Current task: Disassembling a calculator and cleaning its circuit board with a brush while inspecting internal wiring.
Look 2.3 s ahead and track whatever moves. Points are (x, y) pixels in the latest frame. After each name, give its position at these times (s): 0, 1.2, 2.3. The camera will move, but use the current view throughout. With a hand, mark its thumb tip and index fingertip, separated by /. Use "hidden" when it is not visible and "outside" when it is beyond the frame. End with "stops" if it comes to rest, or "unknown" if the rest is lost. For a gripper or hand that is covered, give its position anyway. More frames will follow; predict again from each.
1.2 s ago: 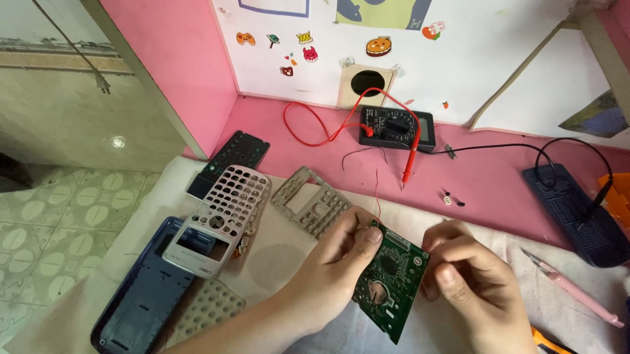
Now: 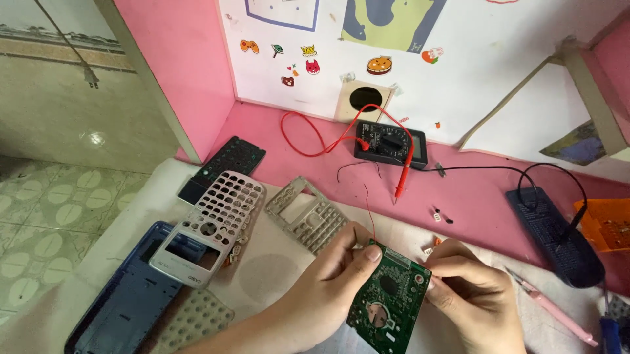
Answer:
right hand: (425, 282)/(420, 275) (417, 282)/(415, 268) (416, 273)/(415, 260)

